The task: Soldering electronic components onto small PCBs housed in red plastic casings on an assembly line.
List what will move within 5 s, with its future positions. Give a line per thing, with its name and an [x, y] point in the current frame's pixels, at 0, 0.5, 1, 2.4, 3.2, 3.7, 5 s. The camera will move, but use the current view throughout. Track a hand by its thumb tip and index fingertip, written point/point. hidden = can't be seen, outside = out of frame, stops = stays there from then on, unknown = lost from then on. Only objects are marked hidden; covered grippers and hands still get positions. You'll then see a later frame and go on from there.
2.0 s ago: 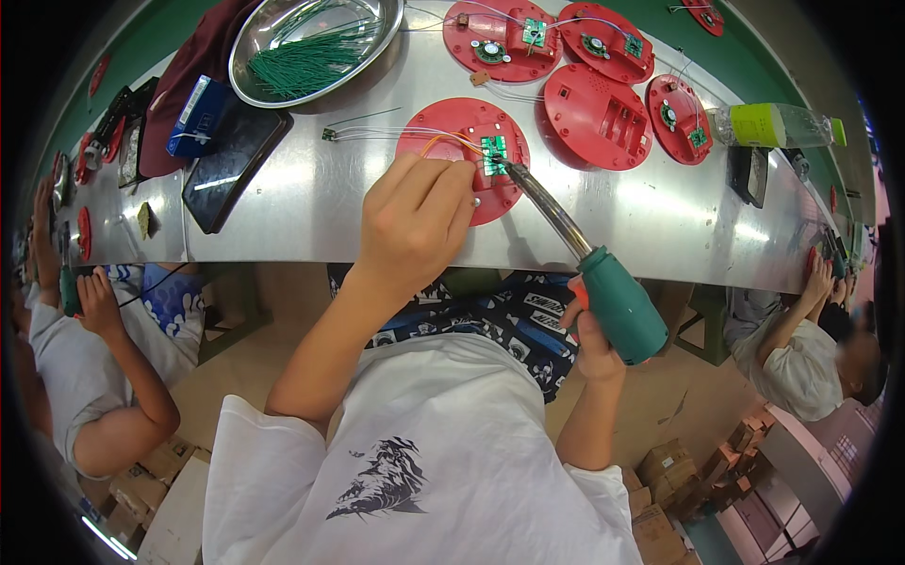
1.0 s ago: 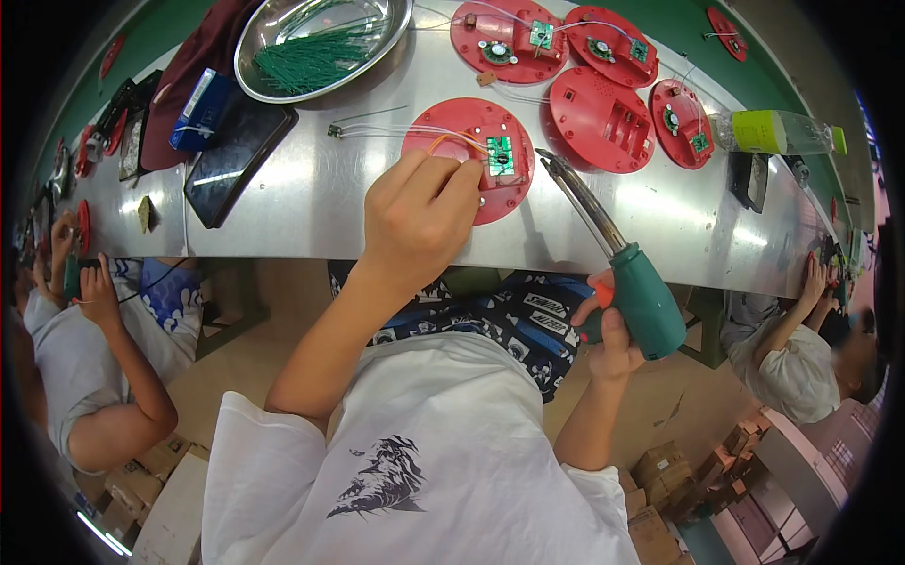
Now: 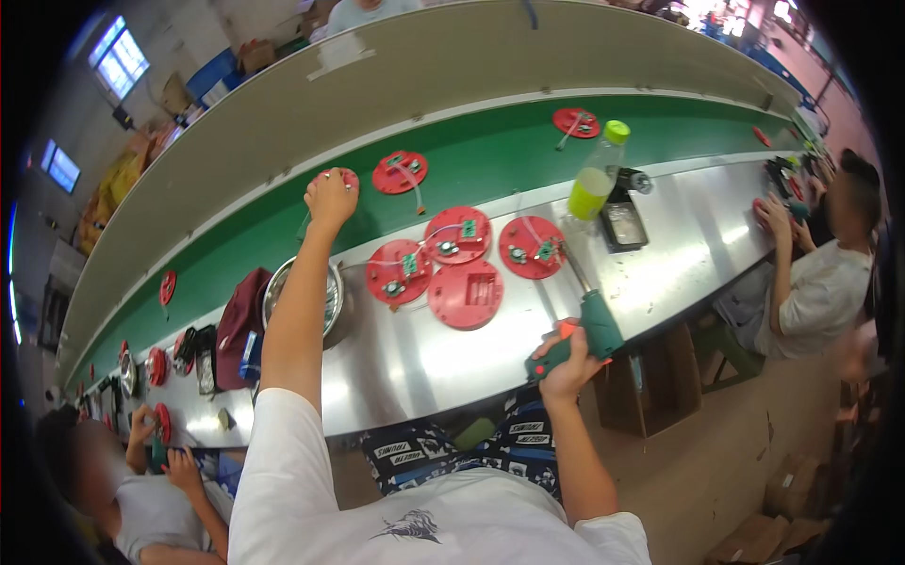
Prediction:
green soldering gun: [597, 325] [580, 321] [579, 325] [601, 311] [597, 313] [597, 316] [525, 362]
round red casing with PCB: [334, 186] [382, 181] stops
round red casing with PCB: [400, 172] [408, 164] [399, 168] [407, 354] stops
thin green wire: hidden hidden hidden hidden hidden [298, 281] [408, 357]
left hand: [356, 185]/[342, 169] [413, 163]/[400, 166] [395, 163]/[386, 169] [119, 513]/[147, 482] [320, 300]/[317, 296] [295, 283]/[300, 276] [406, 371]/[404, 371]
right hand: [583, 326]/[570, 321] [563, 318]/[551, 317] [559, 325]/[551, 323] [582, 312]/[570, 310] [581, 320]/[572, 312] [582, 323]/[573, 315] [520, 383]/[508, 365]

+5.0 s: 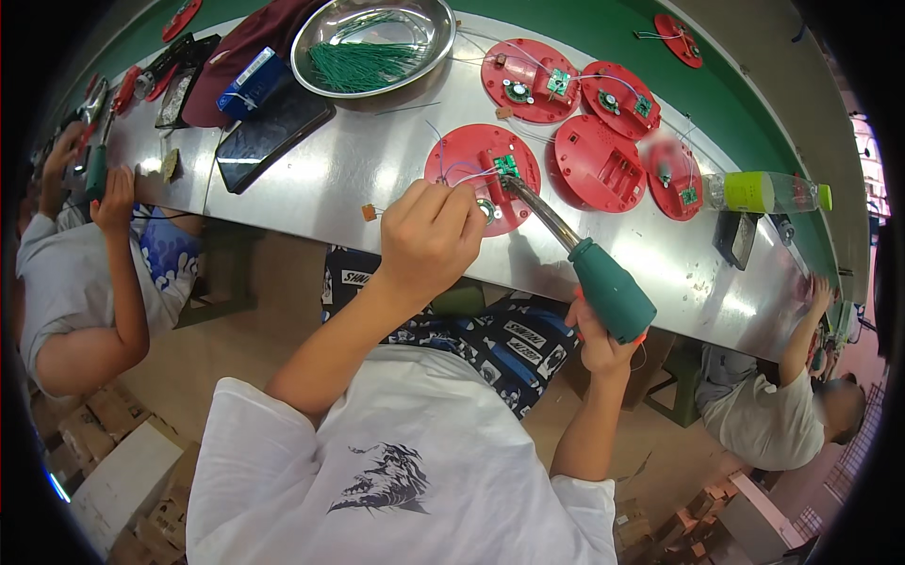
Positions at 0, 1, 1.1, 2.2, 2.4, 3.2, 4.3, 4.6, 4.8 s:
green soldering gun: [605, 285] [662, 272] [659, 271] [595, 280] [600, 274] [664, 262] [679, 273] [686, 275] [686, 276]
round red casing with PCB: [484, 178] [485, 181] [483, 178] outside stops
round red casing with PCB: outside outside outside hidden hidden hidden outside [481, 166] [477, 180]
left hand: [465, 199]/[465, 200] [465, 196]/[468, 196] [462, 194]/[465, 194] [465, 185]/[468, 179] [464, 184]/[467, 179] [460, 186]/[464, 175] outside [474, 139]/[457, 133] [443, 121]/[436, 109]
right hand: [582, 302]/[584, 273] [647, 283]/[627, 260] [645, 283]/[626, 260] [568, 298]/[571, 269] [569, 296]/[573, 262] [650, 271]/[633, 247] [667, 271]/[655, 254] [675, 271]/[656, 252] [676, 274]/[654, 254]

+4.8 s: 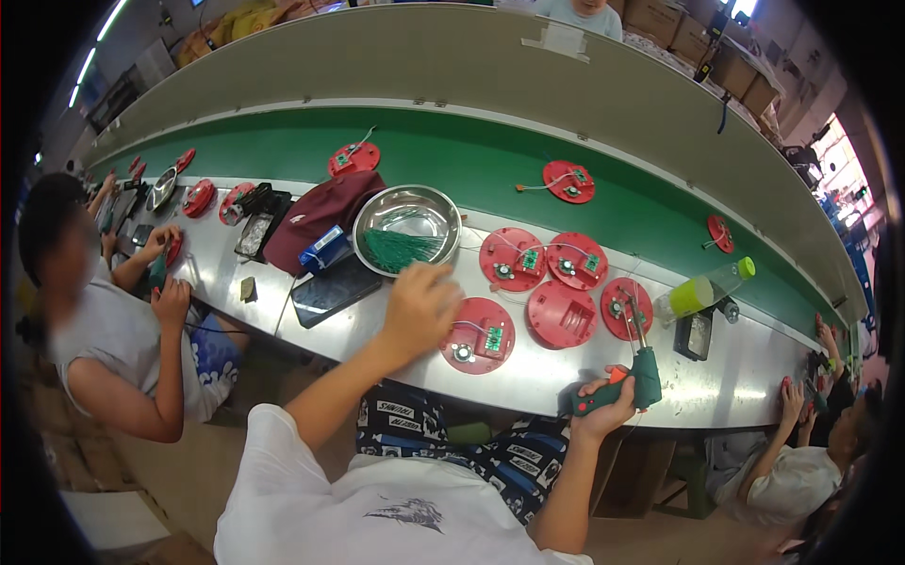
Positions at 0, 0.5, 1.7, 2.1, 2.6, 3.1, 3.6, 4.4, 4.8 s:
green soldering gun: [645, 377] [643, 378] [574, 415] [558, 426] [561, 418] [568, 419] [566, 424] [597, 420] [633, 383]
left hand: [455, 294]/[450, 286] [420, 237]/[418, 233] [464, 335]/[467, 329] [474, 341]/[475, 335] stops
right hand: [636, 378]/[617, 368] [633, 379]/[615, 370] [545, 421]/[557, 400] [530, 437]/[539, 423] [535, 432]/[541, 415] [540, 432]/[547, 409] [539, 436]/[547, 411] [571, 430]/[581, 399] [615, 388]/[606, 374]

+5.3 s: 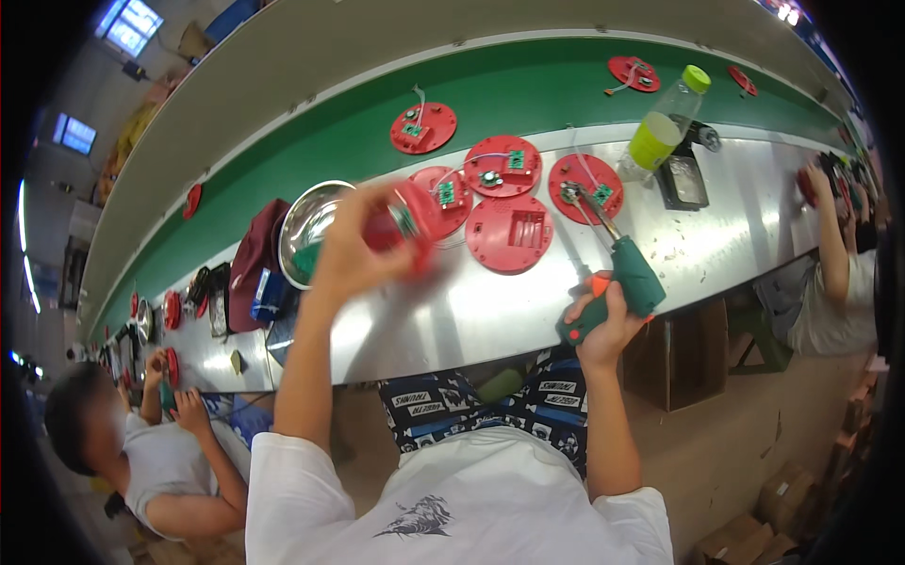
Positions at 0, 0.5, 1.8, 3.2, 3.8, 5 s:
green soldering gun: [635, 275] [634, 271] [645, 264] [571, 290] [531, 284] [569, 267]
round red casing with PCB: [400, 229] [301, 122] stops
round red casing with PCB: [423, 127] [438, 121] [402, 328] [407, 263] stops
left hand: [404, 239]/[390, 177] [441, 133]/[432, 111] [377, 336]/[408, 313] [396, 274]/[393, 268] [409, 270]/[406, 266] [409, 269]/[405, 274]
right hand: [613, 282]/[603, 271] [614, 276]/[605, 268] [630, 270]/[610, 263] [548, 312]/[548, 273] [525, 309]/[511, 288] [553, 289]/[543, 271]

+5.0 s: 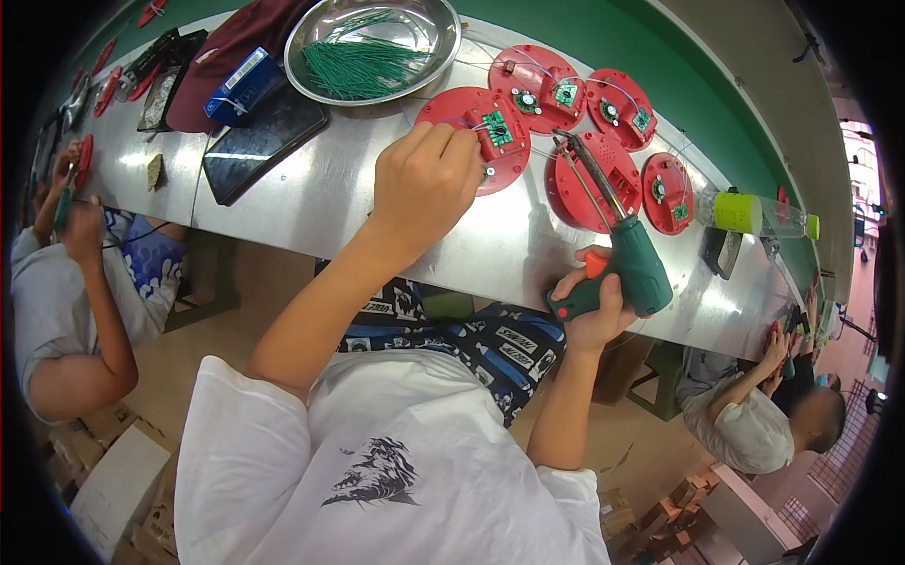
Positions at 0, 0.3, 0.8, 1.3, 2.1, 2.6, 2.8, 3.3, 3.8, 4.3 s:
green soldering gun: [638, 264] [618, 287] [595, 286] [587, 282] [609, 282] [604, 261] [623, 280] [658, 270] [668, 278] [660, 292]
round red casing with PCB: [474, 140] [461, 166] [457, 165] [457, 165] [457, 165] [457, 165] [457, 165] [457, 165] [453, 167] outside
left hand: [471, 150]/[466, 152] [445, 173]/[444, 169] [448, 175]/[460, 157] [449, 177]/[454, 169] [448, 175]/[449, 170] [447, 175]/[452, 167] [448, 178]/[453, 171] [450, 175]/[454, 168] [467, 201]/[495, 131] outside
right hand: [615, 275]/[603, 245] [592, 301]/[593, 259] [557, 298]/[568, 267] [556, 299]/[562, 264] [578, 300]/[587, 258] [579, 282]/[571, 251] [595, 296]/[592, 253] [641, 280]/[620, 255] [659, 287]/[634, 263] [648, 292]/[633, 269]

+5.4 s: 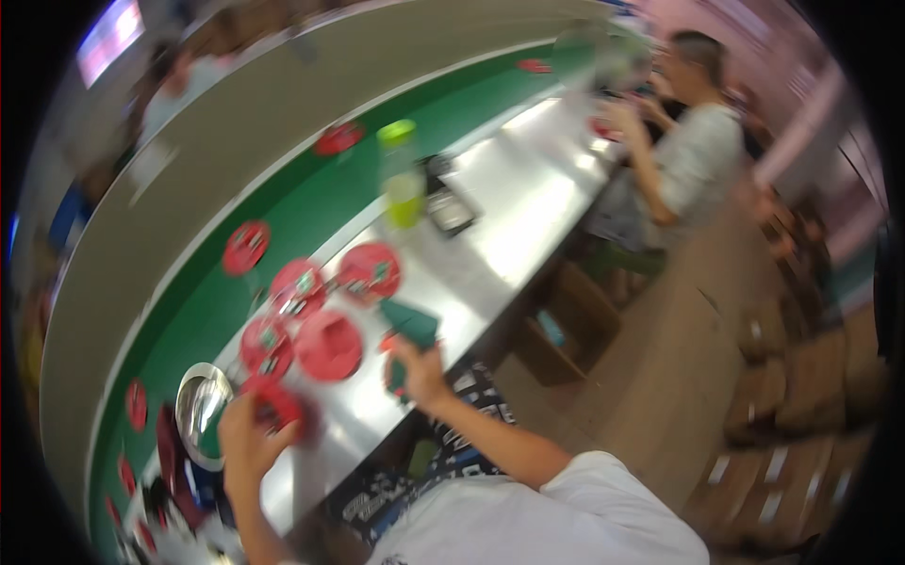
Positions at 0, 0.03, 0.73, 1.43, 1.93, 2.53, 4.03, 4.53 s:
green soldering gun: [410, 325] [414, 323] [438, 307] [428, 311] [425, 314] [404, 375] [402, 375] [397, 366]
round red casing with PCB: [276, 410] [285, 417] [294, 407] stops
thin green wire: hidden hidden hidden [201, 397] [211, 391] [290, 407] [299, 404] hidden
left hand: [294, 421]/[268, 393] [306, 425]/[281, 398] [231, 395]/[228, 394] [186, 396]/[189, 391] [209, 401]/[207, 388] [292, 426]/[288, 412] [301, 415]/[297, 413] unknown
right hand: [390, 342]/[382, 351] [398, 338]/[390, 347] [430, 318]/[415, 323] [421, 325]/[409, 326] [418, 329]/[407, 329] [400, 399]/[390, 382] [406, 404]/[388, 385] [402, 397]/[385, 382]

